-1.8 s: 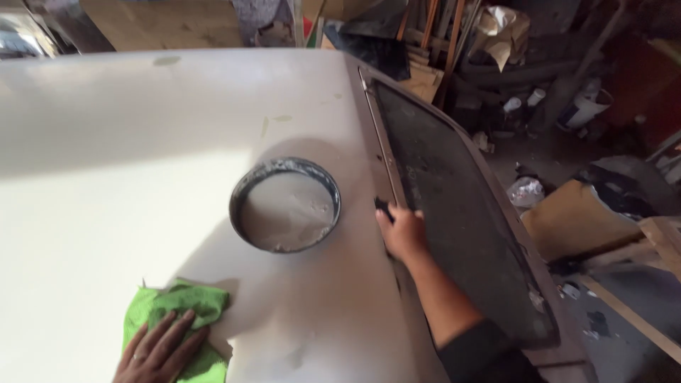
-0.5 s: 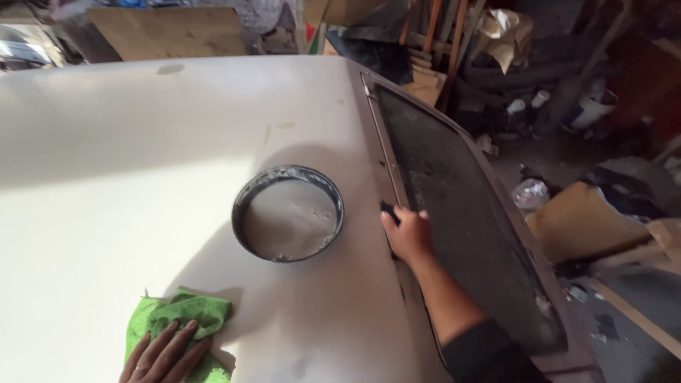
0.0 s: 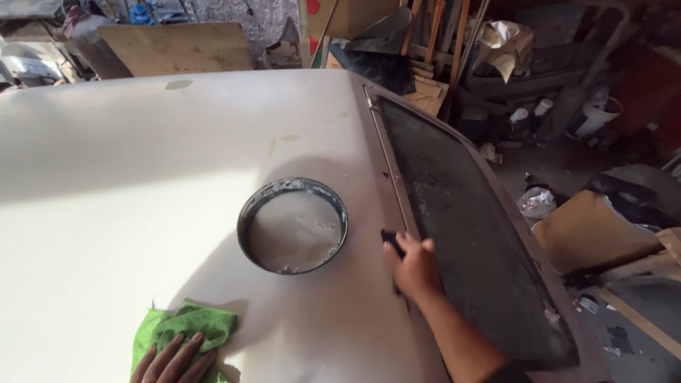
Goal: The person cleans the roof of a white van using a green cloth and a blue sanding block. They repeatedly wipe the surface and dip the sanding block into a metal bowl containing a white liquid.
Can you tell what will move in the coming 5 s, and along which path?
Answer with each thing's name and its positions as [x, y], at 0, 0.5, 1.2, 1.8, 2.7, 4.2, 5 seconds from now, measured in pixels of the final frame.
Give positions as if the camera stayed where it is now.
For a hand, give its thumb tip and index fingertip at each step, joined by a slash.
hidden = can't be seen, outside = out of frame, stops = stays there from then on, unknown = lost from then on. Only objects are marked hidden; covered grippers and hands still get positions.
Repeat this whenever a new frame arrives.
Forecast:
green cloth: [186, 339] [186, 339] [186, 339] [183, 353] [393, 201] [421, 286] [432, 315]
dark blue sanding block: [393, 248] [388, 256] [386, 229] [397, 308] outside hidden hidden
left hand: [212, 375]/[215, 345] [200, 361]/[207, 331] [199, 372]/[206, 341] [208, 372]/[214, 343] [388, 217]/[388, 201] [395, 280]/[399, 236] [388, 310]/[416, 268]
right hand: [384, 242]/[398, 228] [384, 249]/[398, 236] [376, 232]/[390, 223] [390, 302]/[393, 282] outside unknown

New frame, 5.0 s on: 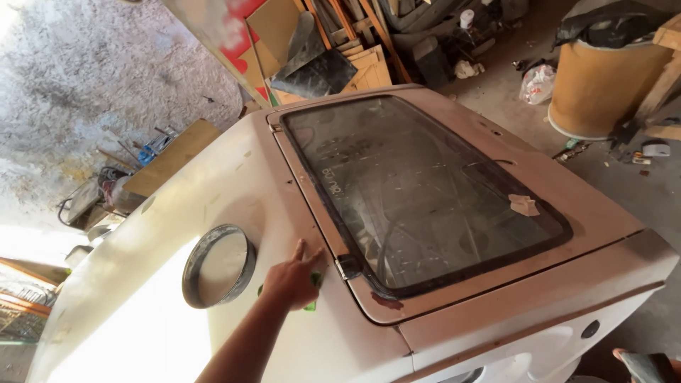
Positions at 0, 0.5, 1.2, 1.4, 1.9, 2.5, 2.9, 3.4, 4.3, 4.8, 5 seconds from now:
green cloth: [301, 287] [264, 379] outside outside outside outside outside outside outside outside outside
dark blue sanding block: hidden [603, 332] [211, 275] [225, 264] [221, 258] [194, 260] [187, 264] [320, 271] [312, 260] [324, 251] [323, 242]
left hand: [307, 294]/[324, 248] outside/[273, 352] outside/[195, 376] outside/[193, 378] outside/[191, 380] outside/[198, 378] outside outside/[205, 378] outside/[206, 381] outside/[208, 382] outside/[212, 382]

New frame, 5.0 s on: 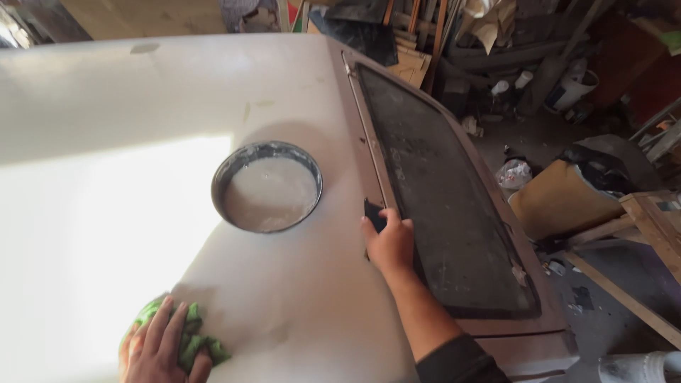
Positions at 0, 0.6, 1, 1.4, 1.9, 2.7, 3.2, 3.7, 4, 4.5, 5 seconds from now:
dark blue sanding block: [375, 221] [375, 227] [375, 236] [375, 213] [373, 215] [373, 218] [373, 224] [375, 233] [377, 222] [375, 233] [373, 240]
left hand: [204, 356]/[180, 309] [203, 352]/[179, 303] [210, 344]/[186, 302] [208, 351]/[183, 305] [207, 349]/[182, 308] [206, 346]/[180, 303] [210, 347]/[183, 307] [210, 344]/[185, 307] [208, 343]/[186, 306] [207, 350]/[183, 307] [209, 335]/[186, 302]

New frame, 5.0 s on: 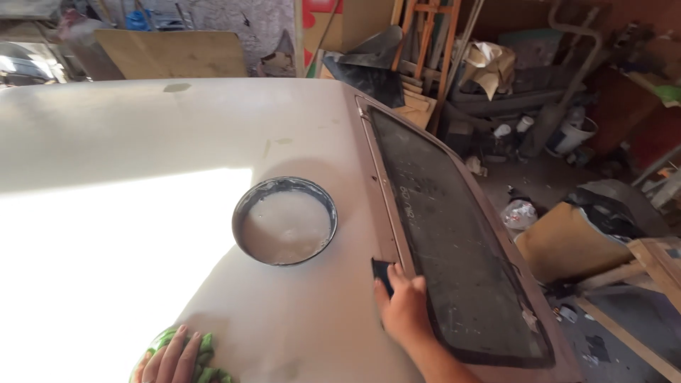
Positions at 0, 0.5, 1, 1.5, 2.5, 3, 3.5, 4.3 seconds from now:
dark blue sanding block: [383, 278] [384, 275] [384, 254] [386, 251] [381, 278] [378, 272] [383, 250] [385, 318]
left hand: [215, 370]/[194, 333] [211, 355]/[194, 328] [211, 370]/[192, 336] [216, 374]/[195, 336] [219, 372]/[196, 327] [216, 369]/[193, 332] [213, 377]/[188, 330] outside/[191, 333]
right hand: [380, 274]/[393, 257] [381, 280]/[394, 266] [379, 263]/[391, 252] [379, 259]/[390, 251] [376, 283]/[390, 268] [375, 278]/[392, 256] [377, 252]/[387, 254] [379, 318]/[388, 295]

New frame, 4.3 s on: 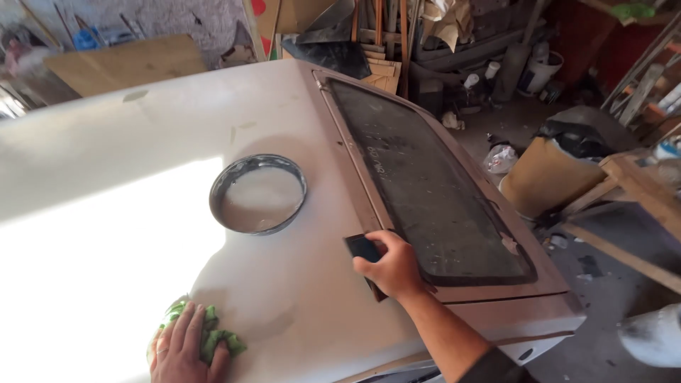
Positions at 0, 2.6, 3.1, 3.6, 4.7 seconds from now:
green cloth: [199, 330] [346, 239] [348, 239] [286, 318] [176, 361]
dark blue sanding block: [365, 261] hidden hidden [520, 360] [260, 193]
left hand: [224, 349]/[195, 309] [369, 239]/[367, 209] [372, 242]/[367, 210] [297, 337]/[296, 293] [206, 371]/[181, 340]

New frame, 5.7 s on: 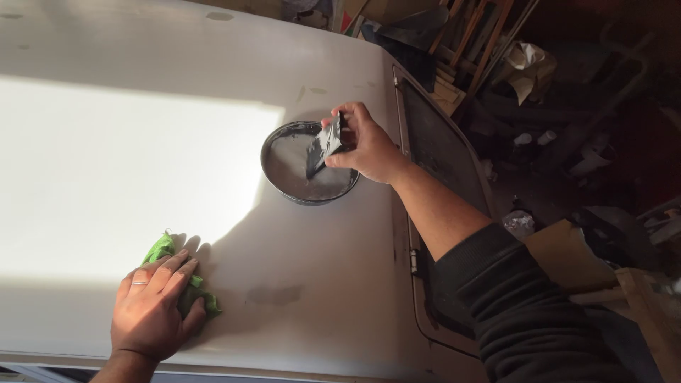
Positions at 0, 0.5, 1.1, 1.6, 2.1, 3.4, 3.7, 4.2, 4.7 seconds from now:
green cloth: [179, 274] [183, 270] [180, 266] [171, 270] [172, 272] [175, 270] [174, 270] [174, 273] [166, 270]
dark blue sanding block: [325, 147] [402, 226] [395, 215] [398, 212] [400, 213] [400, 213] [399, 211] [400, 217] [394, 230]
left hand: [204, 297]/[198, 257] [203, 296]/[196, 255] [197, 299]/[189, 255] [194, 294]/[183, 260] [189, 288]/[185, 261] [189, 287]/[186, 262] [199, 292]/[188, 261] [190, 284]/[187, 256] [191, 285]/[189, 258]
right hand: [332, 159]/[337, 109] [393, 215]/[414, 206] [386, 222]/[401, 217] [389, 225]/[404, 218] [388, 224]/[402, 223] [388, 225]/[402, 225] [389, 224]/[404, 223] [390, 226]/[403, 225] [385, 227]/[401, 227]

